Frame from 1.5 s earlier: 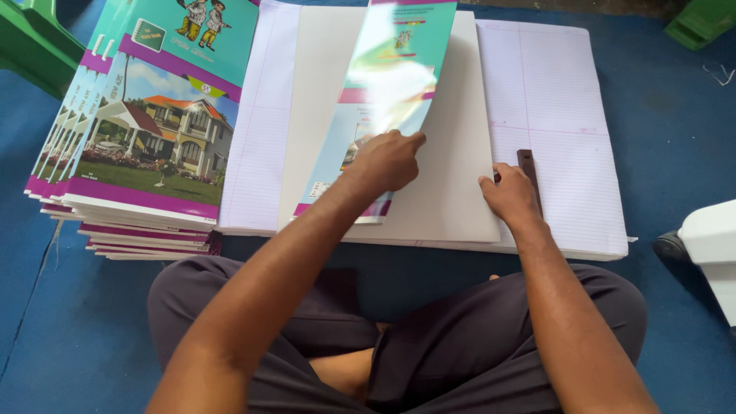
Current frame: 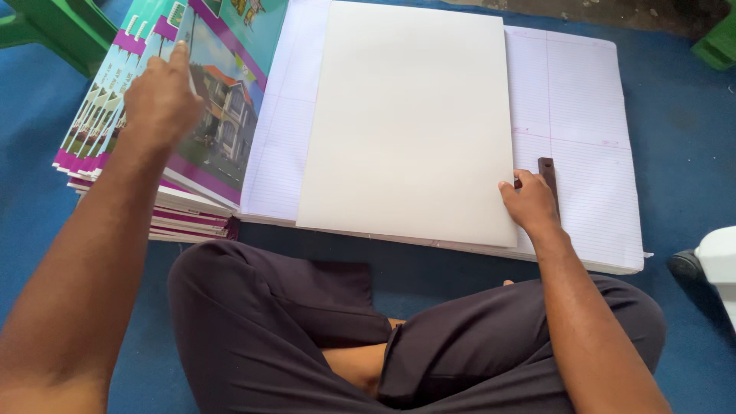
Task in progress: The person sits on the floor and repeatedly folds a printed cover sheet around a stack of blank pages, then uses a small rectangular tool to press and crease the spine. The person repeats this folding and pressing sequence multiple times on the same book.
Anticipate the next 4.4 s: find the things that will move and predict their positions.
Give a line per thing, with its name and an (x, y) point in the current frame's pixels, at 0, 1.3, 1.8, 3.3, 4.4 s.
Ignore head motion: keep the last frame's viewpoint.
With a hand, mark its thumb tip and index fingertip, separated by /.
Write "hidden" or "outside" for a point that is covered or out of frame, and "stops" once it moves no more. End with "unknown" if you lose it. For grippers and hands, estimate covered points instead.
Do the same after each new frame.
printed teal and purple cover sheet: (224, 75) (204, 63) stops
printed teal and purple cover sheet: (409, 121) (409, 121) (409, 111) (419, 102) (461, 105)
left hand: (192, 92)/(179, 40) (328, 149)/(307, 142) (331, 147)/(304, 132) (327, 137)/(316, 116) (379, 151)/(364, 148)
right hand: (502, 185)/(515, 174) (489, 177)/(499, 173) (490, 173)/(503, 167) (522, 142)/(519, 139) (575, 105)/(554, 89)

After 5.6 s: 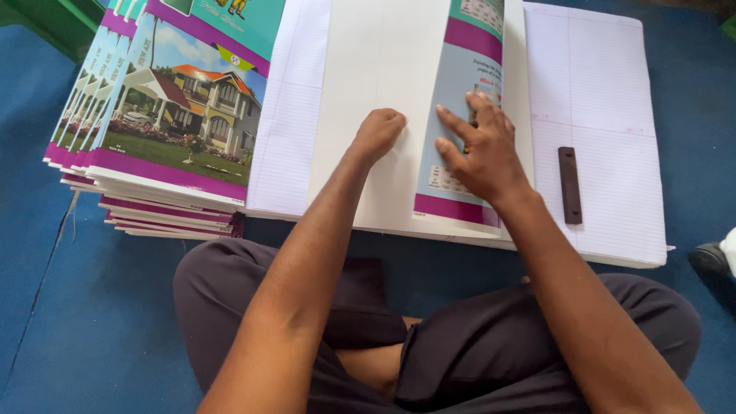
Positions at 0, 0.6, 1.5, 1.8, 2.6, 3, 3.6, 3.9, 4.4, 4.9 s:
printed teal and purple cover sheet: (466, 98) (430, 77) (423, 76) (418, 77) (412, 75) stops
left hand: (404, 118)/(407, 126) (394, 100)/(396, 112) (389, 106)/(388, 114) (384, 110)/(364, 115) (381, 115)/(362, 113) (377, 116)/(360, 113) (363, 118)/(359, 115) (360, 117)/(358, 113) (357, 114)/(357, 112) (359, 110)/(359, 106)
right hand: (440, 143)/(441, 113) (394, 153)/(394, 123) (429, 87)/(448, 53) (423, 91)/(441, 55) (429, 88)/(448, 51) (436, 84)/(450, 57) (428, 91)/(442, 61) (426, 94)/(440, 61) stops

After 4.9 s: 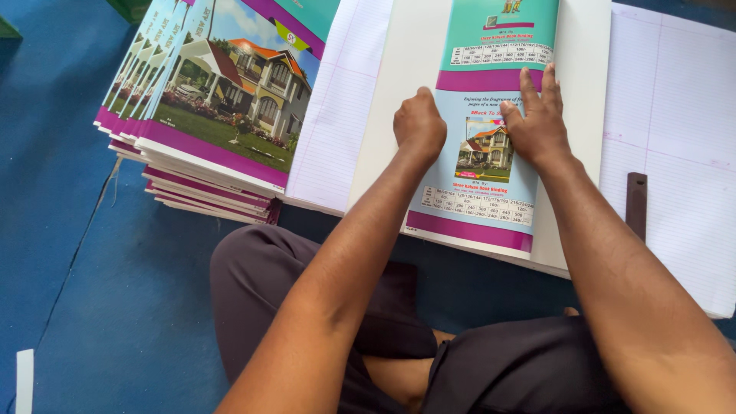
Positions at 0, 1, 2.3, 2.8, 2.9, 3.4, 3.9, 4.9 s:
printed teal and purple cover sheet: (490, 84) (491, 96) (488, 93) (486, 89) (486, 89) (485, 89) (486, 93) (490, 102)
small dark brown rectangular creasing tool: (636, 213) (636, 213) (636, 213) (636, 213) (636, 213) (614, 137) (539, 118) (552, 41)
left hand: (428, 113)/(428, 108) (466, 153)/(460, 125) (462, 146)/(471, 104) (459, 148)/(470, 99) (460, 148)/(470, 99) (461, 145)/(467, 102) (460, 135)/(482, 109) (472, 138)/(486, 118)
right hand: (504, 105)/(526, 69) (496, 121)/(517, 87) (575, 132)/(588, 108) (617, 199)/(646, 211) (618, 214)/(639, 222) (611, 155)/(607, 124) (546, 136)/(527, 126) (545, 56)/(543, 59)

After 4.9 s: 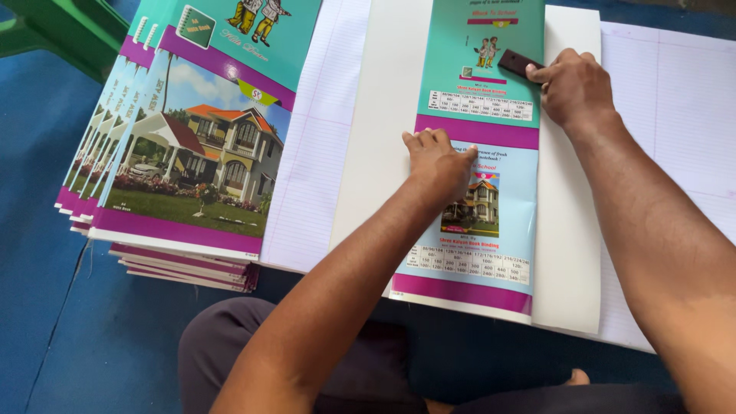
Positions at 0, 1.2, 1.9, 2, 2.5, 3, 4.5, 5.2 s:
printed teal and purple cover sheet: (476, 131) (479, 137) (479, 132) (479, 132) (476, 129) (473, 126) (469, 120) (471, 117)
small dark brown rectangular creasing tool: (534, 71) (539, 13) (539, 24) (538, 29) (531, 71) (523, 104) (508, 193) (499, 257)
left hand: (461, 170)/(474, 147) (464, 182)/(472, 154) (466, 174)/(476, 146) (464, 174)/(476, 146) (459, 174)/(474, 146) (450, 169)/(470, 136) (444, 175)/(440, 117) (447, 172)/(438, 114)
right hand: (532, 76)/(531, 79) (541, 25)/(540, 16) (552, 47)/(542, 21) (554, 51)/(540, 26) (544, 88)/(533, 65) (533, 111)/(523, 97) (527, 202)/(504, 181) (513, 247)/(498, 245)

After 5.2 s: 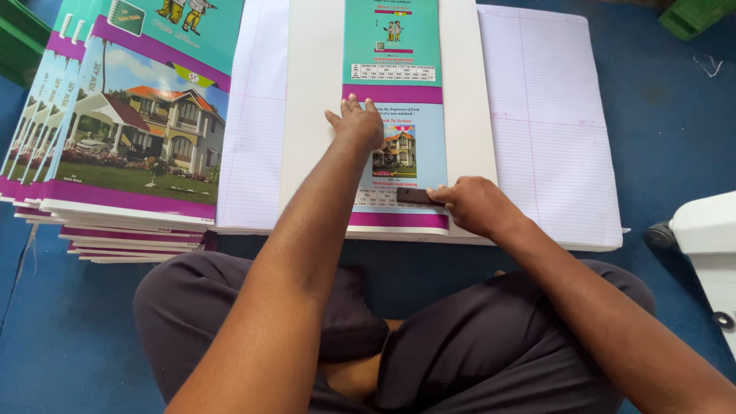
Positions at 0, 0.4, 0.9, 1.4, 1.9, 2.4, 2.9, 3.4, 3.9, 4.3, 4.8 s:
printed teal and purple cover sheet: (393, 95) (393, 96) (393, 95) (390, 96) (390, 96) (389, 96) (388, 98) (389, 97) (385, 92) (377, 95) (379, 97)
small dark brown rectangular creasing tool: (428, 198) (429, 218) (431, 227) (453, 178) (528, 153) (530, 161) stops
left hand: (381, 146)/(366, 97) (380, 145)/(366, 96) (380, 144)/(365, 96) (381, 147)/(363, 99) (380, 147)/(363, 99) (380, 150)/(362, 100) (379, 153)/(360, 103) (377, 150)/(364, 109) (451, 152)/(407, 127) (435, 155)/(413, 129) (431, 171)/(405, 125)
right hand: (440, 193)/(429, 195) (442, 218)/(432, 215) (446, 236)/(430, 222) (459, 196)/(447, 175) (517, 165)/(524, 151) (496, 155)/(510, 138) (434, 173)/(450, 150) (436, 170)/(441, 159) (477, 126)/(442, 152) (474, 128)/(431, 155) (462, 148)/(460, 149)

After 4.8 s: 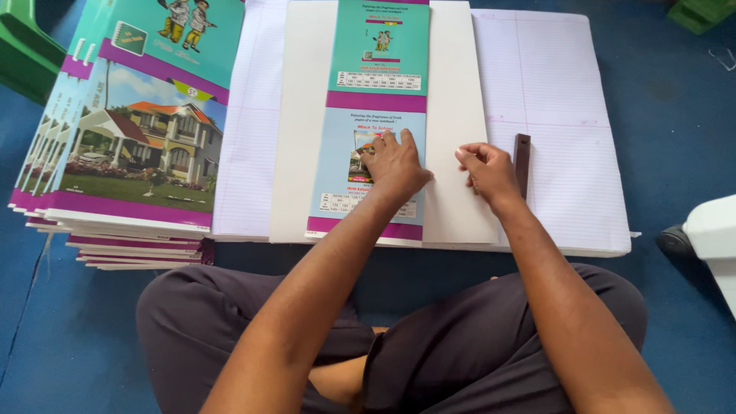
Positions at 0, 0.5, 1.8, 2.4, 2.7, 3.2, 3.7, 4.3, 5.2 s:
printed teal and purple cover sheet: (375, 103) (358, 102) (192, 94) (174, 78) (172, 81) (169, 75) stops
cover sheet with blank white side: (446, 115) (446, 115) (446, 115) (446, 115) (446, 115) (365, 121) (375, 120) (381, 120) (431, 117)
left hand: (429, 177)/(402, 131) (397, 163)/(398, 138) (169, 84)/(154, 58) (142, 99)/(120, 68) (155, 103)/(132, 77) (303, 149)/(282, 145) (290, 145)/(268, 130) (291, 145)/(277, 138) (338, 153)/(320, 148)
right hand: (460, 153)/(458, 153) (475, 164)/(493, 154) (468, 167)/(500, 156) (469, 167)/(497, 158) (471, 170)/(500, 158) (473, 161)/(489, 151) (480, 155)/(490, 143) (485, 153)/(486, 140) (554, 116)/(528, 96)

